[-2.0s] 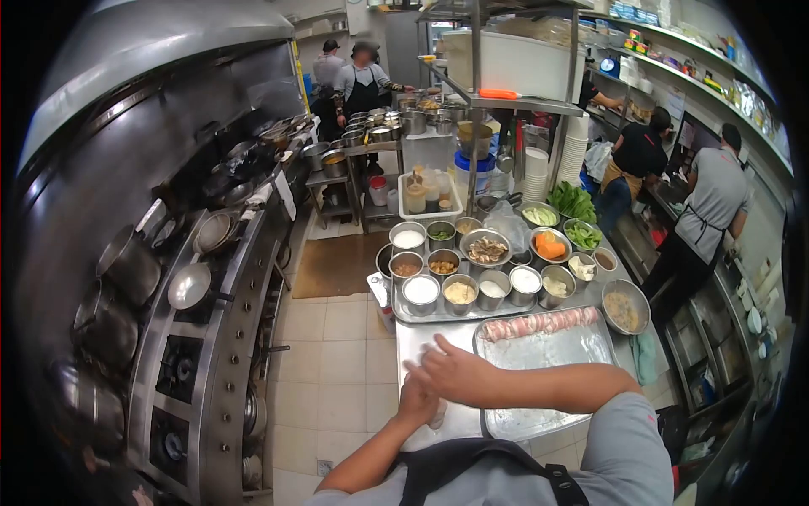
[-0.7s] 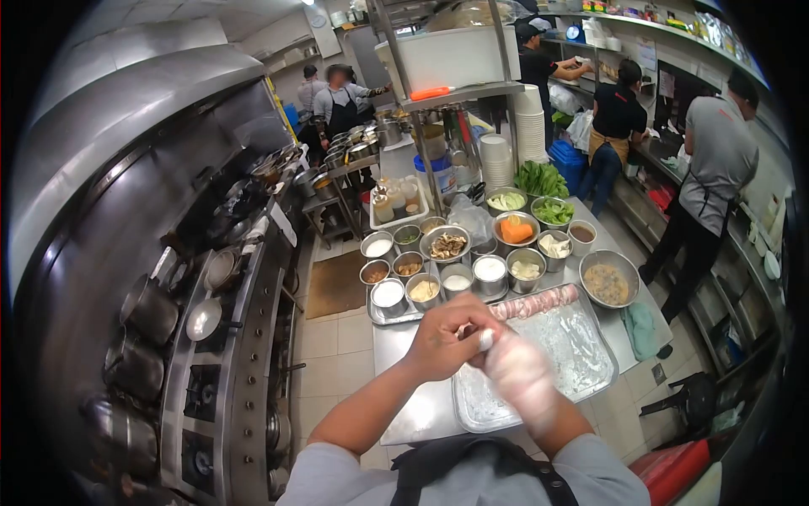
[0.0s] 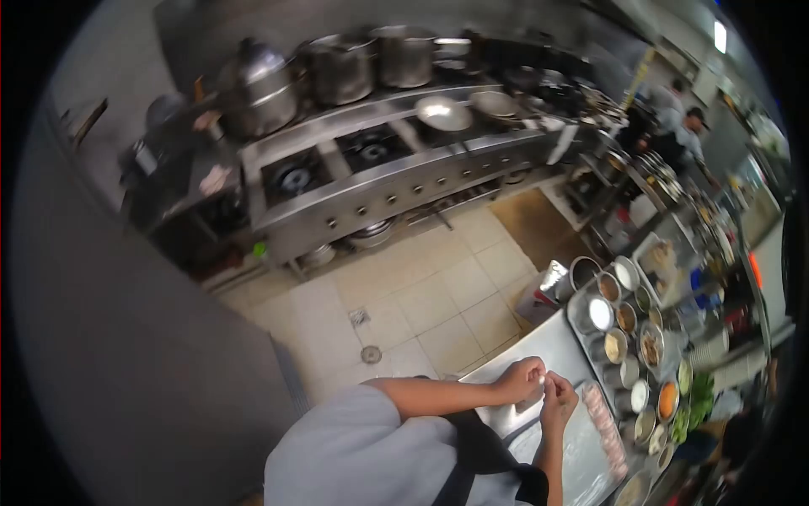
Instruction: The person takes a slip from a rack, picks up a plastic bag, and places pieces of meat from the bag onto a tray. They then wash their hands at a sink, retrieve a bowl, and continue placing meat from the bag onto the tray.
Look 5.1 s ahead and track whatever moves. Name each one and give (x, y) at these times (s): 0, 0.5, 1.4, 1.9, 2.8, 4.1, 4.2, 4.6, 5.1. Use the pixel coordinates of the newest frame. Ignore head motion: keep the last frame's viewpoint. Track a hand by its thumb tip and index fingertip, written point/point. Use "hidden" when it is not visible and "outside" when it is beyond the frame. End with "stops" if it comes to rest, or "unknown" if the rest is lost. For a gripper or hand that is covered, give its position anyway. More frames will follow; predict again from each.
knotted plastic bag of meat rolls: (531, 397) (532, 391) (524, 387) (526, 384) (570, 348) (570, 358) stops
left hand: (537, 374)/(542, 371) (531, 372)/(533, 369) (541, 393)/(537, 394) (543, 385)/(533, 389) (577, 353)/(578, 351) (318, 299)/(316, 298) (289, 296)/(286, 301) (266, 276)/(266, 279) (186, 240)/(180, 239)
right hand: (548, 376)/(550, 373) (531, 380)/(536, 375) (542, 395)/(543, 394) (537, 397)/(540, 397) (586, 361)/(592, 364) (409, 266)/(414, 269) (369, 233)/(374, 232) (296, 190)/(297, 186) (242, 146)/(242, 147)

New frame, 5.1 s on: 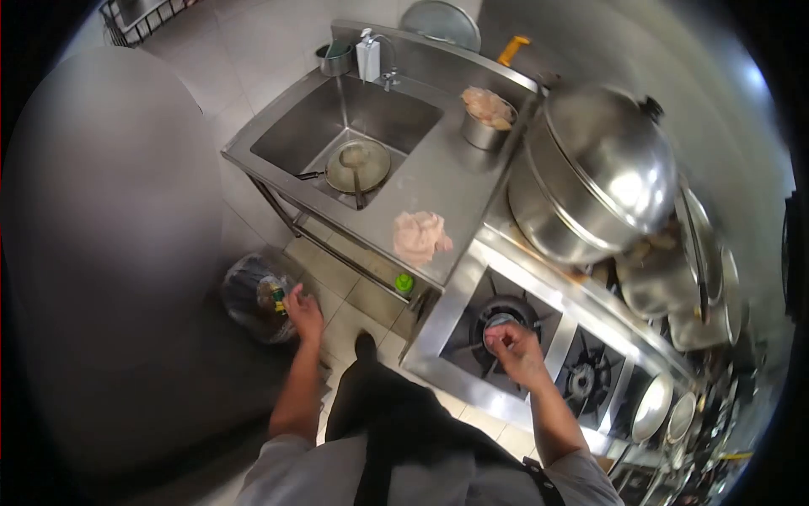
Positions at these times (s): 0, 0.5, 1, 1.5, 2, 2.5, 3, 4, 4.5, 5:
left hand: (309, 295)/(302, 284) (320, 179)/(321, 172) (323, 185)/(324, 177) (323, 182)/(322, 175) (328, 173)/(321, 171) (331, 178)/(313, 170) (519, 432)/(534, 415) outside outside outside
right hand: (493, 337)/(492, 334) (372, 100)/(373, 100) (359, 80)/(360, 78) (372, 81)/(379, 82) (368, 106)/(367, 109) (455, 217)/(456, 216) (463, 466)/(465, 464) outside outside outside

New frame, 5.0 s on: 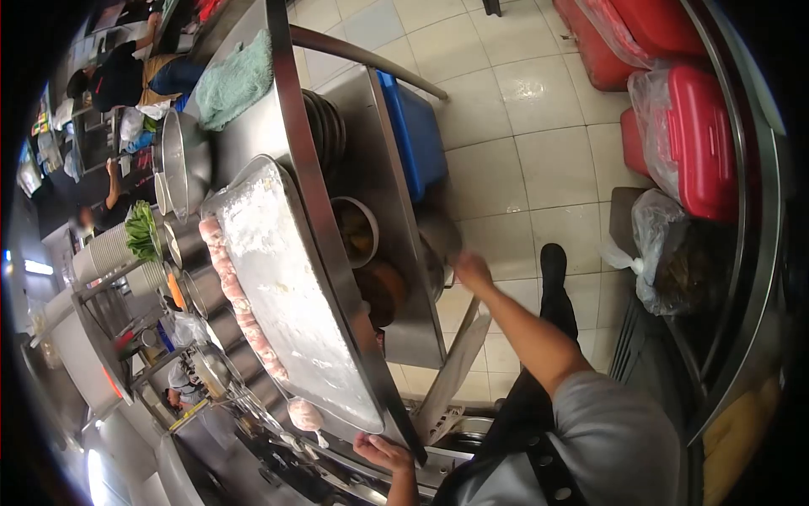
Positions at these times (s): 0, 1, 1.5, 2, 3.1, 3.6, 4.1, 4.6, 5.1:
knotted plastic bag of meat rolls: (305, 414) (305, 414) (305, 414) (305, 414) (303, 460) (330, 446) stops
steel mixing bowl: hidden hidden (338, 110) (556, 186) (318, 458) (314, 453) stops
left hand: (370, 435)/(362, 430) (373, 434)/(367, 429) (373, 434)/(367, 429) (366, 449)/(358, 445) (303, 479)/(285, 468) (308, 460)/(291, 459) (301, 469)/(296, 467) (179, 406)/(180, 397) (166, 313)/(173, 310)
right hand: (446, 257)/(452, 264) (290, 126)/(295, 123) (374, 129)/(377, 96) (618, 190)/(620, 167) (313, 456)/(315, 431) (325, 459)/(337, 441) (288, 454)/(296, 421) (319, 180)/(312, 125) outside

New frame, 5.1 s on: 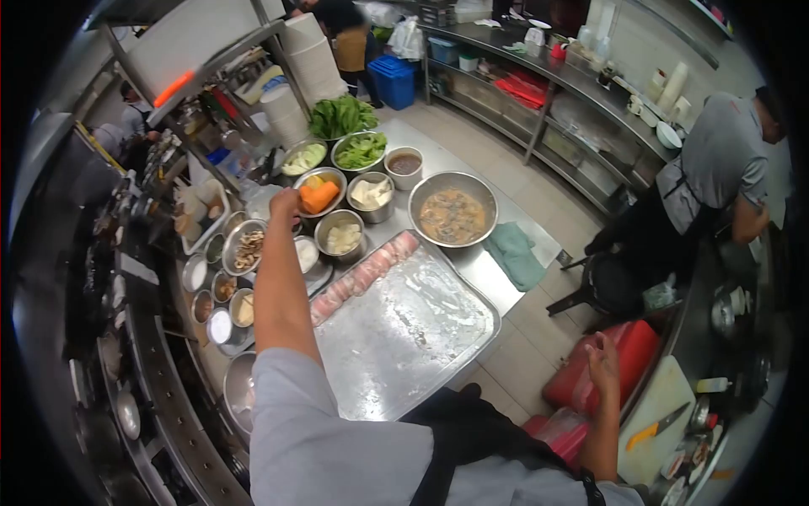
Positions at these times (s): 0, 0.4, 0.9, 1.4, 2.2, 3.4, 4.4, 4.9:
clear plastic bag: (263, 200) (265, 183) (392, 276) (329, 404) (343, 412) (380, 335) (357, 338) (393, 325)
bacon-wrapped meat rolls: (406, 243) (406, 243) (406, 243) (406, 243) (404, 249) (386, 334) (377, 330) (375, 339)
left hand: (298, 187)/(292, 186) (289, 173)/(277, 174) (391, 325)/(405, 315) (323, 395)/(322, 397) (315, 419)/(314, 419) (357, 329)/(363, 330) (410, 323)/(409, 319) (336, 331)/(320, 328)
right hand: (590, 345)/(599, 332) (572, 321)/(585, 301) (431, 306)/(422, 276) (401, 270)/(393, 260) (407, 258)/(399, 247) (384, 333)/(366, 333) (372, 339)/(359, 332) (369, 344)/(359, 337)

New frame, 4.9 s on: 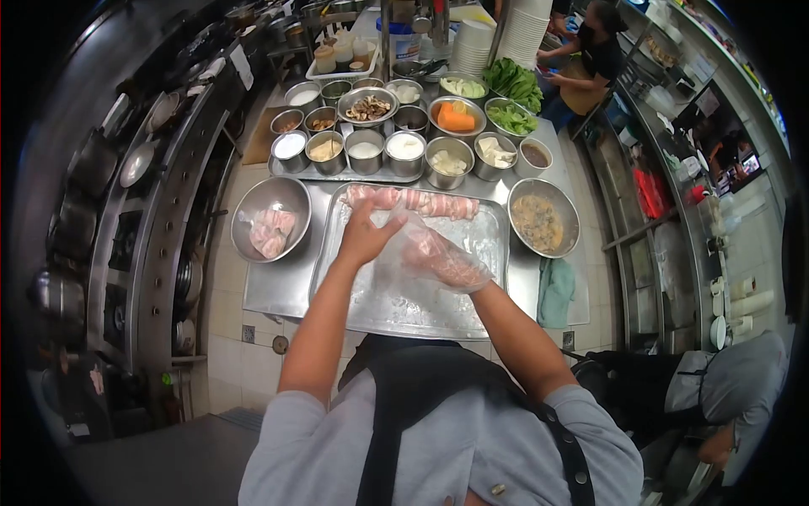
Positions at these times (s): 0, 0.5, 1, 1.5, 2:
clear plastic bag: (436, 254) (409, 244) (387, 240) (412, 245) (409, 235)
bacon-wrapped meat rolls: (420, 249) (405, 249) (401, 248) (396, 247) (391, 245)
left hand: (397, 215)/(385, 204) (451, 280)/(440, 258) (405, 235)/(405, 232) (405, 235)/(395, 227) (447, 266)/(423, 253)
right hand: (417, 246)/(410, 237) (406, 249)/(396, 245) (395, 240)/(381, 239) (456, 212)/(453, 199) (469, 211)/(465, 196)

